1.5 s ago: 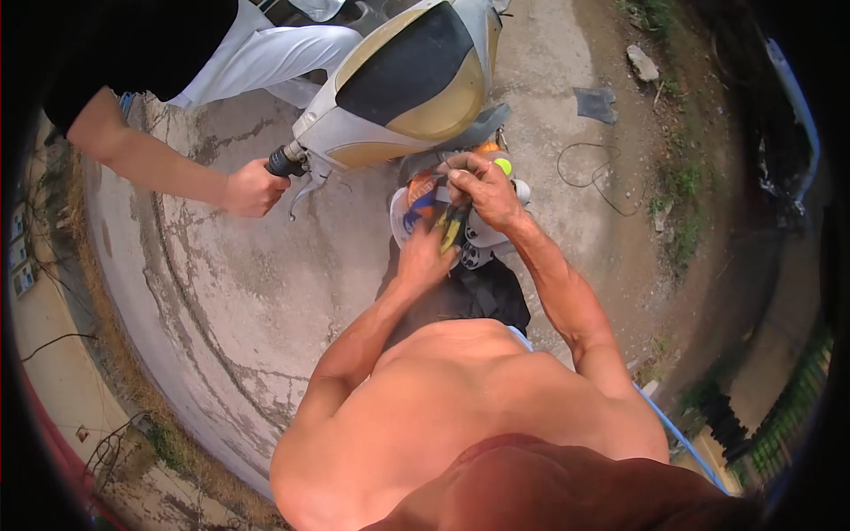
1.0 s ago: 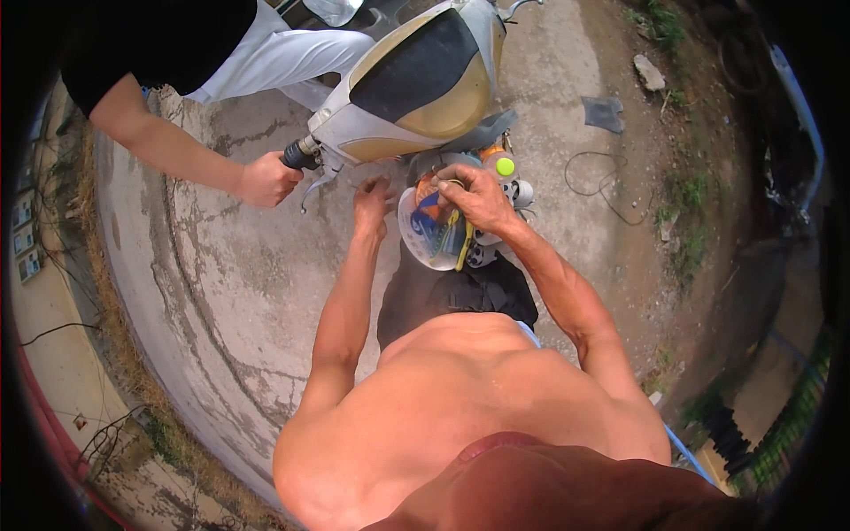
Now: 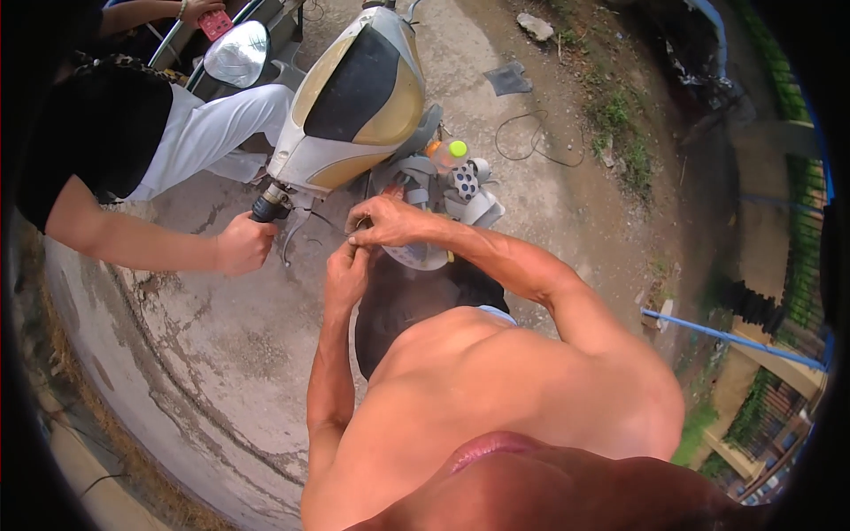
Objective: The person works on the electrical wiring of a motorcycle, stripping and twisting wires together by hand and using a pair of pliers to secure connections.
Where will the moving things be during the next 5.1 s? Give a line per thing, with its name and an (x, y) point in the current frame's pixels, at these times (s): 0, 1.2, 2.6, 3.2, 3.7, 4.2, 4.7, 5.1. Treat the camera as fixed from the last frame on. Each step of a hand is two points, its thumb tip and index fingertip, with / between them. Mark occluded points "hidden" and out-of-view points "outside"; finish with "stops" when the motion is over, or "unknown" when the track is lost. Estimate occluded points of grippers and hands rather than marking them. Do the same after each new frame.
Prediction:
black electrical cable with wire leads: (328, 222) (336, 206) stops
left hand: (365, 242)/(370, 250) (360, 217)/(363, 213) (377, 205)/(377, 198) (376, 208)/(378, 203) (370, 207)/(372, 204) (363, 204)/(369, 199) (358, 200)/(368, 196) (356, 198)/(369, 195)
right hand: (357, 242)/(357, 234) (387, 192)/(377, 192) (392, 193)/(390, 192) (389, 201)/(387, 195) (385, 203)/(387, 202) (382, 200)/(381, 199) (381, 195)/(380, 198) (380, 193)/(380, 196)

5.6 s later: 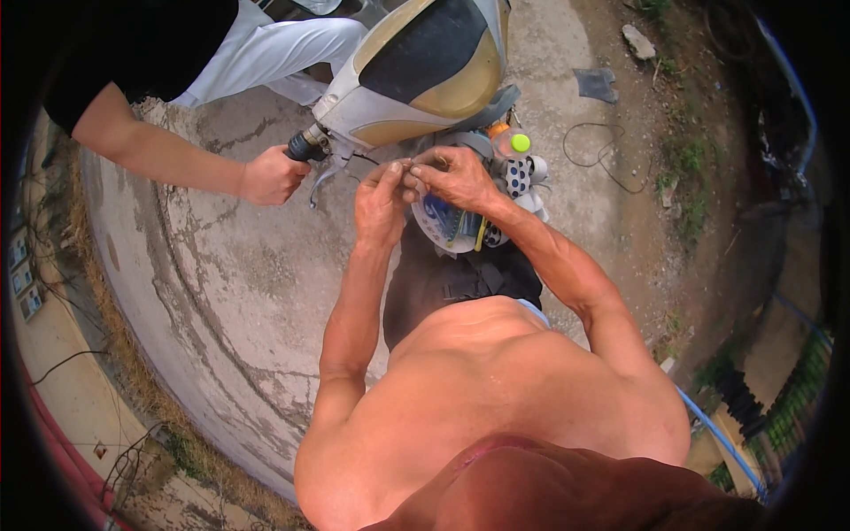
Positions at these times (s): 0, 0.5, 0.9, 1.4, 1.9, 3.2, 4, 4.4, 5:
black electrical cable with wire leads: (372, 159) (368, 160) (360, 159) (367, 161) (372, 164) (382, 174) stops
left hand: (394, 165)/(409, 163) (399, 177)/(396, 162) (401, 183)/(406, 167) (403, 186)/(404, 178) (406, 192)/(406, 183) (399, 188)/(404, 207) (409, 199)/(405, 199) (388, 191)/(394, 195) (401, 187)/(411, 208)
right hand: (417, 169)/(416, 168) (418, 173)/(419, 175) (418, 181)/(421, 182) (419, 186)/(420, 184) (421, 191)/(420, 185) (426, 199)/(423, 187) stops

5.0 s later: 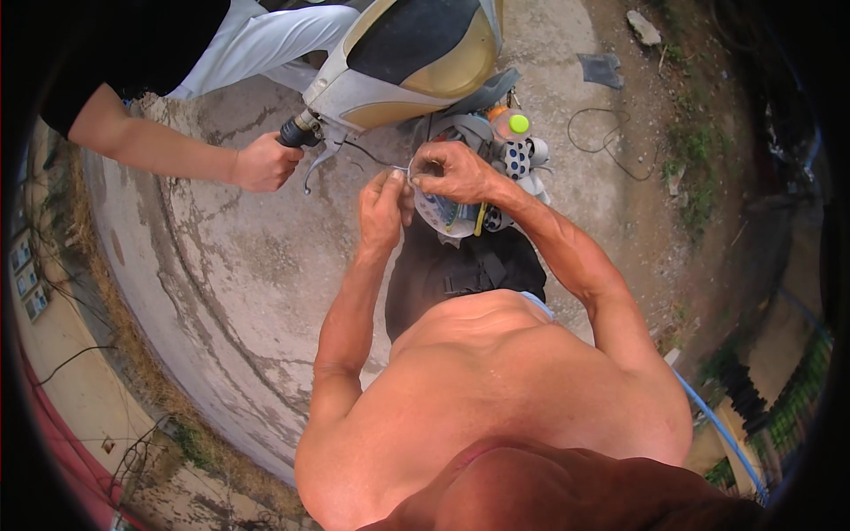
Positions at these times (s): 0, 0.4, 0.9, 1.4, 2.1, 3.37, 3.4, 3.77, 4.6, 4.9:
left hand: (396, 170)/(407, 191) (402, 178)/(401, 171) (398, 161)/(392, 176) (408, 167)/(401, 174) (419, 172)/(411, 164) stops
right hand: (421, 183)/(418, 174) (420, 181)/(418, 170) (417, 181)/(418, 175) (420, 177)/(420, 175) (437, 166)/(434, 169) (430, 175)/(432, 168) (430, 175)/(432, 167) (430, 176)/(441, 169) (433, 167)/(432, 164) (432, 168)/(435, 161)

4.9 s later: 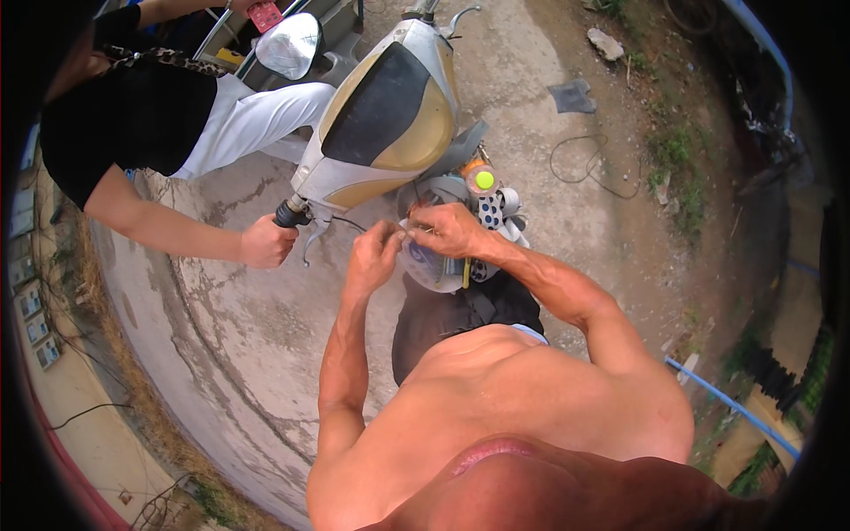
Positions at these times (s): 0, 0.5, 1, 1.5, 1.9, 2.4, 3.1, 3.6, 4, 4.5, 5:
left hand: (401, 236)/(399, 235) (397, 229)/(396, 228) (397, 231)/(396, 230) (401, 229)/(401, 228) (405, 233)/(405, 227) (407, 241)/(406, 233) (400, 235)/(398, 234) (396, 232)/(396, 232) (403, 239)/(399, 236) (394, 237)/(396, 236) (409, 227)/(401, 209)
right hand: (413, 234)/(415, 227) (413, 228)/(420, 224) (412, 230)/(409, 219) (412, 231)/(413, 218) (418, 232)/(419, 225) (420, 231)/(415, 235) (417, 230)/(418, 226) (416, 229)/(414, 225) (422, 230)/(417, 222) (431, 221)/(417, 211) (422, 213)/(411, 215)

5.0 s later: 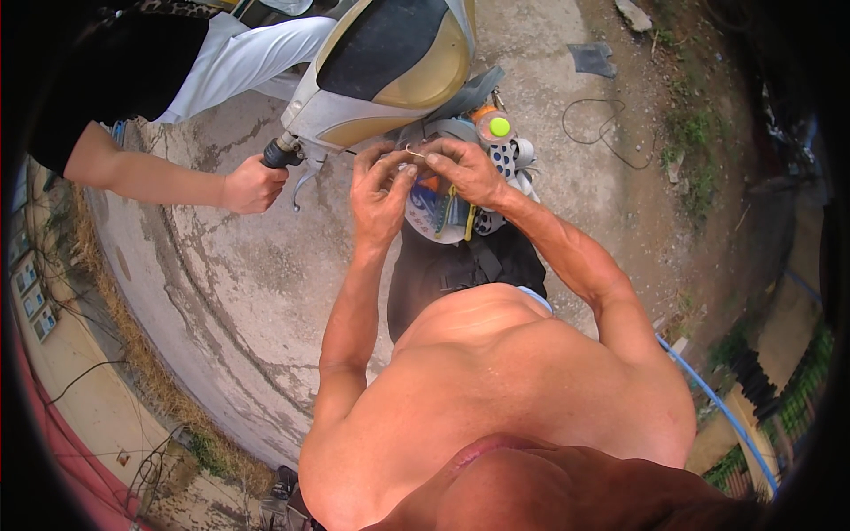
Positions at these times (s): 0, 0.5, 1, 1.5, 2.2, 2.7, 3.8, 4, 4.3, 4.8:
black electrical cable with wire leads: (353, 153) (368, 155) (369, 154) (369, 157) (370, 156) (373, 157) (372, 149) (372, 148) (373, 152) (363, 173)
short thin wire piece: (417, 154) (425, 154) (430, 162) (420, 162) (420, 160) hidden (422, 168) (423, 163) (416, 154) (437, 182)
left hand: (412, 171)/(404, 151) (386, 169)/(401, 171) (402, 169)/(406, 171) (410, 175)/(412, 167) (420, 168)/(421, 164) (420, 174)/(418, 170) (386, 154)/(396, 162) (383, 152)/(392, 159) (397, 155)/(402, 162) (409, 199)/(410, 207)
right hand: (428, 157)/(415, 158) (436, 154)/(430, 162) (422, 179)/(421, 166) (425, 170)/(414, 167) (434, 165)/(425, 156) (431, 165)/(436, 164) (420, 175)/(420, 169) (421, 171)/(421, 164) (421, 165)/(423, 158) (427, 193)/(430, 183)

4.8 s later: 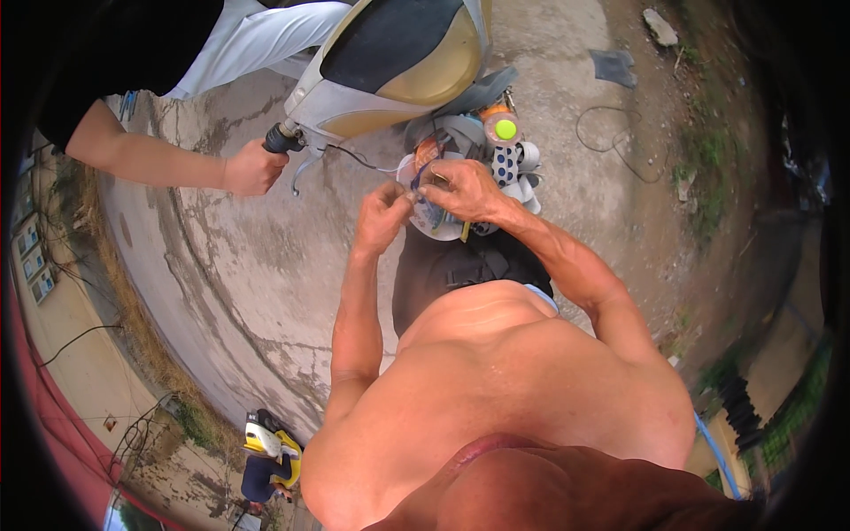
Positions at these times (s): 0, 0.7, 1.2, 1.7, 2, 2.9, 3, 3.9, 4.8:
black electrical cable with wire leads: (364, 163) (374, 153) (372, 148) (373, 151) (374, 150) (372, 153) (372, 153) (373, 148) (371, 143)
short thin wire piece: (437, 179) (432, 167) (429, 167) (435, 164) (440, 161) (434, 165) (435, 166) (438, 166) (451, 138)
left hand: (408, 193)/(409, 202) (388, 164)/(401, 177) (403, 176)/(399, 166) (399, 165)/(408, 166) (390, 162)/(398, 166) (395, 160)/(399, 177) (394, 160)/(399, 174) (395, 159)/(404, 169) (411, 158)/(407, 137)
right hand: (426, 189)/(431, 180) (417, 179)/(418, 173) (414, 176)/(415, 171) (419, 174)/(416, 171) (423, 171)/(420, 167) (416, 177)/(421, 175) (418, 176)/(424, 173) (418, 172)/(418, 174) (436, 145)/(427, 147)

